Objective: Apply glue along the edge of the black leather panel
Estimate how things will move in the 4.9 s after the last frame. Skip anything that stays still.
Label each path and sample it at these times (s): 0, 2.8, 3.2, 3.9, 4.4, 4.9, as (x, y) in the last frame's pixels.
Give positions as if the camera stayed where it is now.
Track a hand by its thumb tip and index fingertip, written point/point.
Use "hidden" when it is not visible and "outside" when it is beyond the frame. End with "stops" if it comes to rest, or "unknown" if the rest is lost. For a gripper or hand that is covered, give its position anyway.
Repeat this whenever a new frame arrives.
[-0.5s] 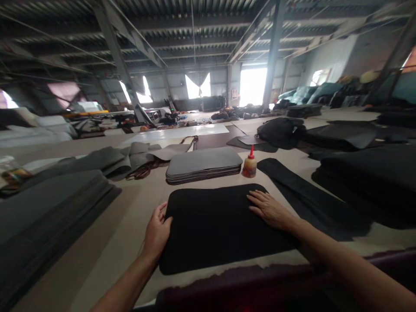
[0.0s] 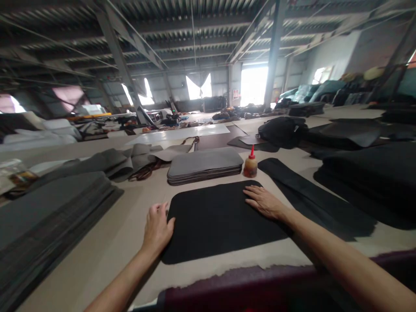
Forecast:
glue bottle with red nozzle: (250, 166) (212, 205) (213, 211) (192, 231) (192, 231) (185, 229)
right hand: (247, 200)/(243, 193) (223, 197)/(222, 200) (219, 207)/(223, 200) (195, 227)/(200, 220) (195, 227)/(199, 220) (189, 225)/(192, 218)

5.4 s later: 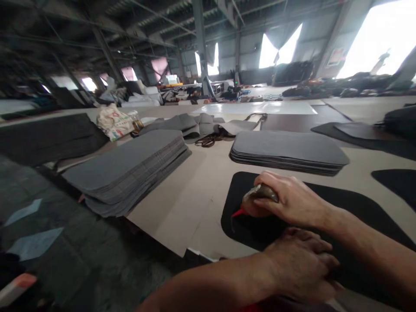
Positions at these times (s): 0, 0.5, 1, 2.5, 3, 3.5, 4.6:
glue bottle with red nozzle: (257, 202) (255, 177) (264, 165) outside outside (401, 279) (259, 176)
left hand: (349, 295)/(338, 266) (345, 292)/(335, 265) (345, 295)/(337, 264) (330, 278)/(340, 263) (331, 278)/(338, 262) (252, 209)/(257, 202) (218, 216)/(229, 212)
right hand: (257, 198)/(259, 191) (258, 173)/(258, 168) (268, 163)/(270, 159) outside outside (411, 284)/(404, 262) (262, 173)/(264, 169)

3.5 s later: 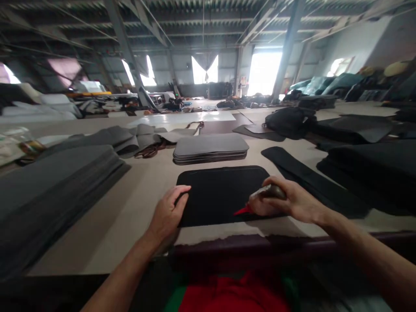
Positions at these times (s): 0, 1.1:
glue bottle with red nozzle: (263, 201) (195, 171)
left hand: (188, 196)/(193, 190) (165, 217)/(175, 209)
right hand: (265, 200)/(264, 192) (196, 168)/(198, 165)

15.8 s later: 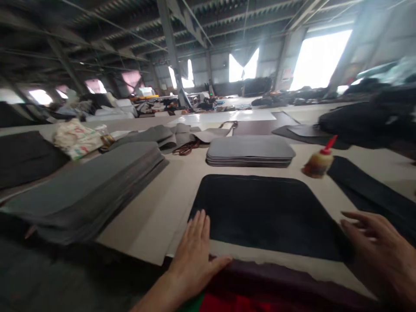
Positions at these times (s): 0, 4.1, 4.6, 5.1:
glue bottle with red nozzle: (319, 162) hidden (324, 153) (287, 194)

